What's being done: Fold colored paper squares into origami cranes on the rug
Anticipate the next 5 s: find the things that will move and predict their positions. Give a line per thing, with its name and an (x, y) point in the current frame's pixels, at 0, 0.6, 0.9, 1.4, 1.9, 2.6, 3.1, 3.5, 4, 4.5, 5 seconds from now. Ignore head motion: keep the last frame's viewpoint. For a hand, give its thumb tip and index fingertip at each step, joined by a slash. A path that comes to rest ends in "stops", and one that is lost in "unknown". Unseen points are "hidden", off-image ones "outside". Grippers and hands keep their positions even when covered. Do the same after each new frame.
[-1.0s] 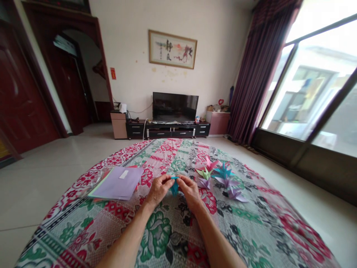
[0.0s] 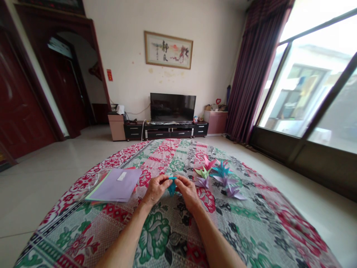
partly folded teal origami paper: (172, 185) (172, 188) (171, 188) (171, 189) (172, 190) (172, 184) (168, 178) (175, 175) (177, 177) (177, 177) (178, 181)
left hand: (172, 181)/(173, 180) (172, 179)/(172, 182) (172, 180)/(172, 183) (172, 180)/(172, 184) (171, 178)/(172, 184) (172, 176)/(171, 178) (165, 172)/(165, 173) (170, 176)/(170, 176) (174, 180)/(175, 178) (175, 180)/(176, 178) (176, 184)/(177, 182)

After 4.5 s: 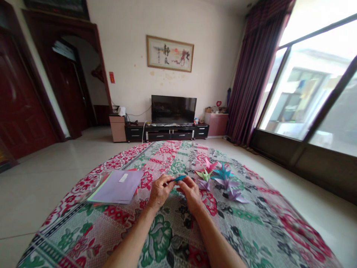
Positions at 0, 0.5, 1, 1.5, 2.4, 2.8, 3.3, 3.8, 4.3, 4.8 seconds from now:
partly folded teal origami paper: (179, 179) (180, 183) (179, 185) (177, 182) (175, 182) (175, 182) (175, 181) (172, 176) stops
right hand: (179, 181)/(179, 177) (180, 180)/(178, 181) (181, 179)/(180, 184) (180, 180)/(178, 180) (177, 183)/(177, 183) (176, 182)/(179, 182) (178, 181)/(178, 179) (175, 184)/(173, 182) stops

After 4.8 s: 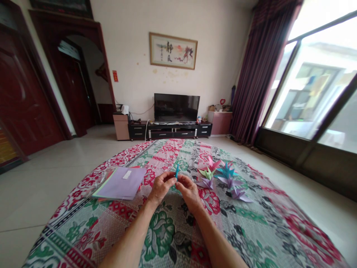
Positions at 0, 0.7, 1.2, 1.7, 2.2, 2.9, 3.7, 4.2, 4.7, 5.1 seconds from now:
partly folded teal origami paper: (177, 173) (179, 173) (179, 176) (181, 177) (181, 178) (179, 177) (173, 179) (173, 182) (167, 180) (173, 175)
left hand: (176, 179)/(176, 175) (178, 180)/(178, 175) (177, 180)/(179, 176) (179, 179)/(182, 175) (179, 182)/(182, 177) (176, 180)/(180, 177) (174, 176)/(174, 177) (173, 179)/(173, 180) (165, 175)/(168, 178) (173, 177)/(174, 178)

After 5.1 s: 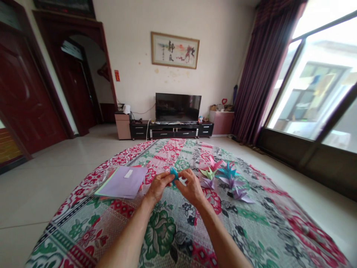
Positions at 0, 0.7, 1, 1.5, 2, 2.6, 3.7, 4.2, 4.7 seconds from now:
partly folded teal origami paper: (174, 175) (185, 180) (188, 182) (190, 183) (188, 180) (179, 176) stops
left hand: (175, 176)/(175, 178) (182, 183)/(186, 178) (184, 185)/(188, 180) (188, 185)/(194, 179) (185, 183)/(189, 179) (177, 180)/(180, 175) (177, 178)/(177, 177) stops
right hand: (177, 181)/(177, 180) (186, 184)/(182, 180) (188, 186)/(182, 181) (191, 186)/(186, 183) (188, 183)/(184, 179) (180, 180)/(184, 179) (179, 181)/(179, 180) (179, 182)/(179, 174) (180, 181)/(179, 174)

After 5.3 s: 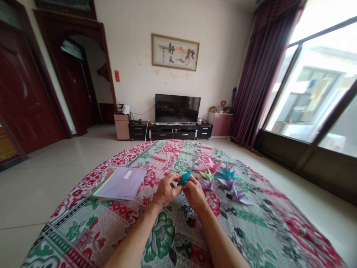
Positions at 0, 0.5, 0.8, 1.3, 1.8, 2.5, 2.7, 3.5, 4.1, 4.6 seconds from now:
partly folded teal origami paper: (185, 179) (187, 179) (189, 181) (190, 182) (187, 182) (177, 177) (176, 177) (174, 177) stops
left hand: (182, 187)/(182, 183) (183, 187)/(184, 186) (184, 187)/(186, 187) (184, 187)/(187, 186) (180, 186)/(184, 185) (176, 183)/(179, 179) (176, 183)/(178, 179) (174, 181)/(176, 178) stops
right hand: (184, 182)/(183, 178) (187, 182)/(187, 182) (189, 180)/(187, 180) (188, 182)/(188, 180) (185, 183)/(186, 178) (179, 183)/(179, 175) (178, 183)/(178, 177) (176, 185)/(177, 179) (176, 184)/(176, 183) (179, 183)/(176, 183)

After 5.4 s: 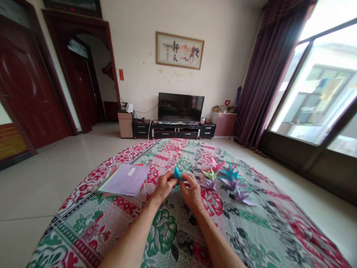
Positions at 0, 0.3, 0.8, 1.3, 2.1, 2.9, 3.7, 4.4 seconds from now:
partly folded teal origami paper: (177, 173) (178, 175) (177, 176) (175, 183) (173, 181) (179, 173) (177, 183) (175, 178)
left hand: (178, 179)/(181, 177) (178, 181)/(181, 180) (178, 181)/(180, 180) (178, 178)/(177, 180) (175, 174)/(172, 179) (178, 179)/(178, 181) (178, 179)/(180, 182) (176, 172)/(177, 175)
right hand: (180, 181)/(178, 179) (182, 181)/(180, 182) (180, 181)/(181, 176) (177, 184)/(179, 178) (175, 186)/(177, 189) (181, 180)/(182, 185) (180, 180)/(177, 185) (176, 182)/(175, 182)

